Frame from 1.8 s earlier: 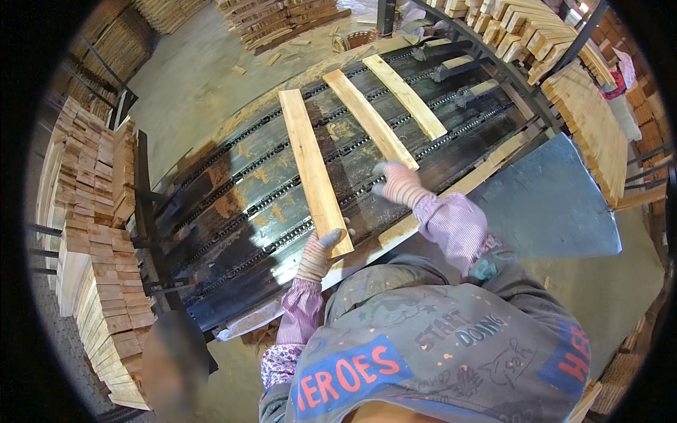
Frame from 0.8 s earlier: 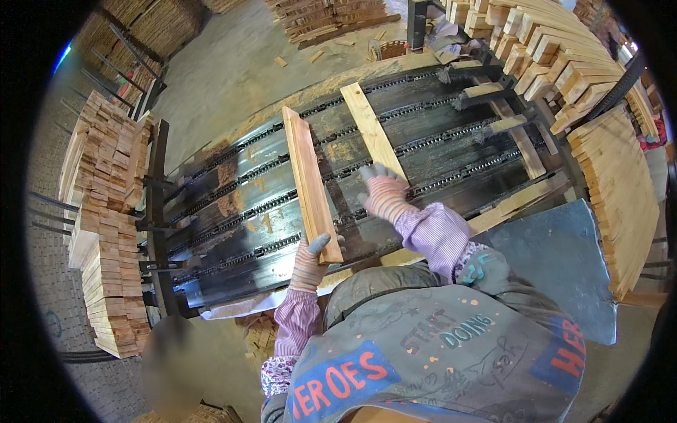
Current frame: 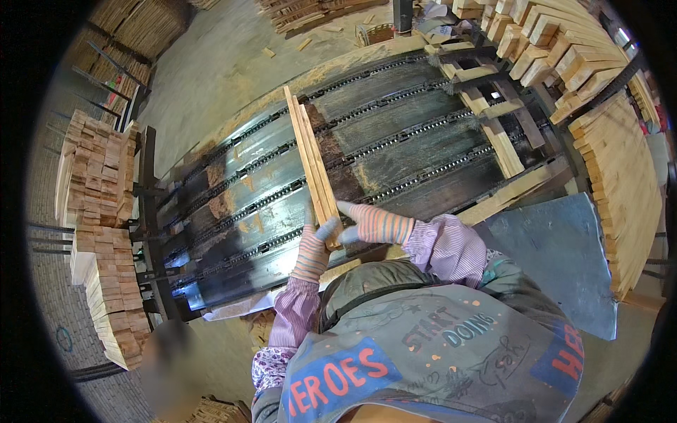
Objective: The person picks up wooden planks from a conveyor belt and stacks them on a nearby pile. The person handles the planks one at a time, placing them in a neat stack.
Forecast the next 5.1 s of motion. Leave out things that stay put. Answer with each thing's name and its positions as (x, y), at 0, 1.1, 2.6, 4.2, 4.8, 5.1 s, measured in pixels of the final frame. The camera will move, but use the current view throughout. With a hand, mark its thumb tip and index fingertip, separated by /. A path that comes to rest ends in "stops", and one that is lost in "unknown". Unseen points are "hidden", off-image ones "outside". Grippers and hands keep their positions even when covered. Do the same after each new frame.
tan wooden plank: (307, 164) (331, 150) (338, 166) (84, 283) stops
golden wooden plank: (314, 169) (345, 157) (340, 165) (79, 290) (80, 296) (80, 296)
pale wooden plank: (322, 169) (355, 163) (343, 161) (79, 278) stops
long pale wooden plank: (487, 118) (471, 120) (298, 231) (75, 280) (77, 283) (79, 290)
left hand: (332, 220)/(321, 199) (351, 222)/(345, 196) (365, 236)/(352, 211) (235, 286)/(227, 260) (252, 314)/(244, 298) (264, 303)/(257, 280)
right hand: (346, 231)/(335, 207) (432, 177)/(419, 162) (362, 197)/(359, 178) (88, 279)/(79, 257) (89, 267)/(84, 262) (85, 282)/(80, 278)

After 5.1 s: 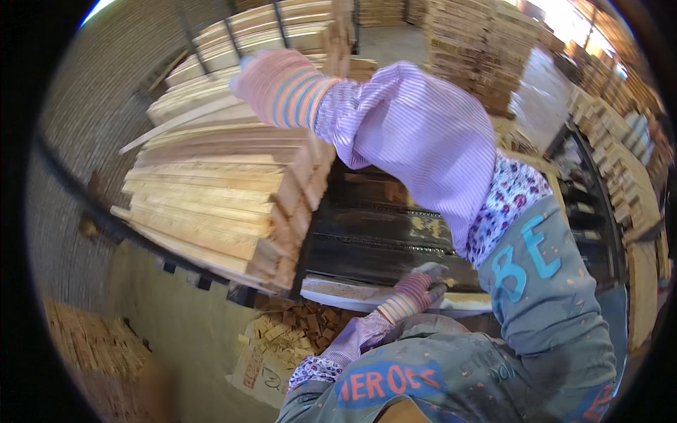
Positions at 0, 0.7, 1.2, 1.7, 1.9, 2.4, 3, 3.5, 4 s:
long pale wooden plank: (222, 105) (568, 196) (521, 193) (538, 199) (541, 200) (526, 206) (550, 200) (575, 209) (567, 205)
tan wooden plank: hidden (452, 197) (463, 195) (474, 196) (466, 193) (516, 202) (503, 202) (483, 206) (496, 197)
pale yellow wooden plank: hidden (498, 207) (498, 207) (481, 204) (475, 200) (521, 204) (512, 204) (491, 209) (507, 200)
knotty golden wooden plank: hidden (531, 207) (531, 207) (540, 206) (542, 206) (531, 207) (518, 204) (492, 212) (506, 204)
light brown wooden plank: hidden (560, 198) (560, 198) (560, 198) (560, 198) (560, 198) (560, 198) (513, 217) (533, 208)
yellowish wooden plank: hidden hidden hidden (620, 206) (620, 206) (620, 206) (620, 206) (598, 207) (598, 213)
left hand: (435, 287)/(430, 266) (460, 260)/(445, 233) (463, 246)/(460, 224) (479, 255)/(465, 227) (470, 253)/(457, 225) (530, 251)/(511, 232) (521, 258)/(496, 233) (489, 253)/(464, 236) (506, 249)/(489, 242)
right hand: (251, 107)/(242, 98) (565, 243)/(562, 219) (516, 245)/(526, 226) (542, 226)/(530, 213) (546, 229)/(531, 216) (528, 240)/(519, 218) (552, 237)/(551, 217) (567, 251)/(575, 232) (565, 233)/(568, 224)

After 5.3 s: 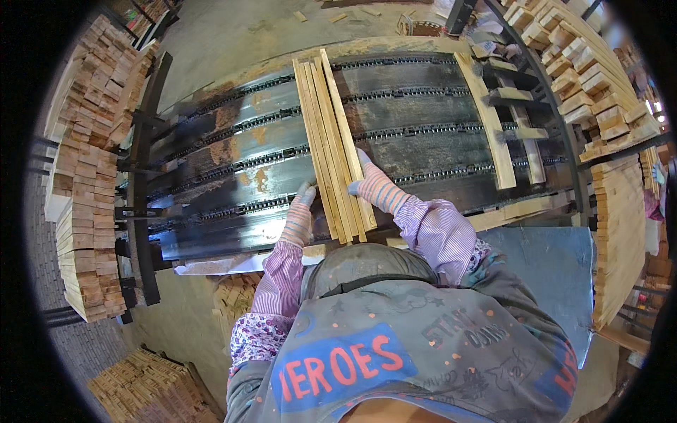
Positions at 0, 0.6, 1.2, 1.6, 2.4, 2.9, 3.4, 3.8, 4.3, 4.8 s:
long pale wooden plank: (346, 137) (304, 141) (312, 145) (328, 147) (441, 91) (247, 152) (158, 187) outside (512, 81) (481, 96)
tan wooden plank: (315, 151) (271, 164) (252, 163) (282, 162) (260, 153) (292, 140) (154, 127) hidden hidden hidden
pale yellow wooden plank: (323, 151) (278, 164) (260, 165) (291, 163) (266, 153) (299, 140) (160, 120) hidden hidden hidden
knotty golden wooden plank: (330, 151) (286, 164) (268, 165) (300, 164) (273, 153) (305, 141) (167, 113) hidden hidden hidden
light brown wooden plank: (337, 151) (293, 170) (277, 166) (309, 163) (281, 152) (312, 140) (174, 102) hidden hidden hidden
yellowish wooden plank: (344, 150) (264, 185) (237, 178) (285, 173) (232, 155) (247, 148) hidden hidden hidden hidden
pale knotty wooden plank: (487, 118) (487, 118) (487, 118) (487, 118) (487, 118) (487, 118) (487, 118) (487, 118) (487, 118) (295, 126)
thin yellowish wooden plank: hidden hidden hidden hidden hidden hidden (282, 11) (401, 13) (526, 109) (477, 143)
left hand: (314, 187)/(320, 176) (290, 194)/(295, 177) (281, 214)/(289, 192) (309, 205)/(311, 189) (276, 219)/(296, 192) (285, 227)/(315, 194) (212, 249)/(198, 177) unknown
right hand: (346, 188)/(349, 152) (303, 202)/(307, 152) (293, 217)/(315, 161) (297, 212)/(340, 159) (436, 174)/(452, 134) (369, 152)/(337, 105) (308, 103)/(239, 63) (430, 53)/(435, 13) (529, 129)/(520, 107) (470, 118)/(482, 116)

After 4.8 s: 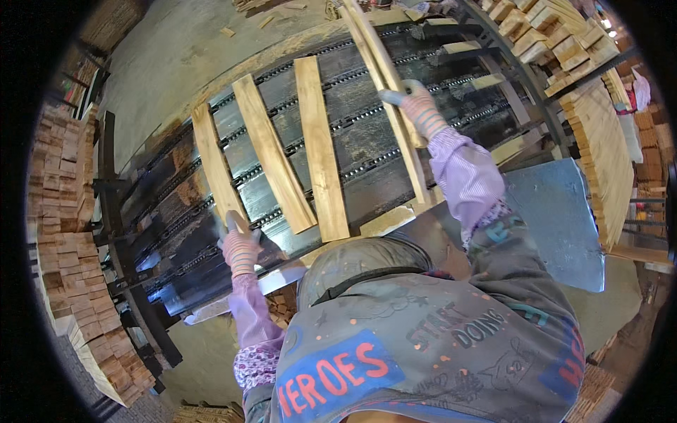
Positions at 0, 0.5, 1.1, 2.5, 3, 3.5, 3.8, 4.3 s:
long pale wooden plank: (381, 69) (366, 57) (375, 63) outside hidden hidden hidden hidden
pale knotty wooden plank: (219, 169) (268, 144) (277, 125) hidden hidden hidden hidden hidden
pale wooden plank: (273, 153) (278, 149) (291, 124) hidden hidden hidden hidden hidden
thin yellowish wooden plank: (394, 116) (381, 117) (386, 114) outside hidden hidden hidden hidden
left hand: (258, 238)/(227, 215) (311, 219)/(274, 192) (300, 209)/(266, 185) unknown
right hand: (373, 97)/(393, 87) (372, 105)/(397, 86) (393, 116)/(388, 104) (407, 103)/(410, 77) unknown

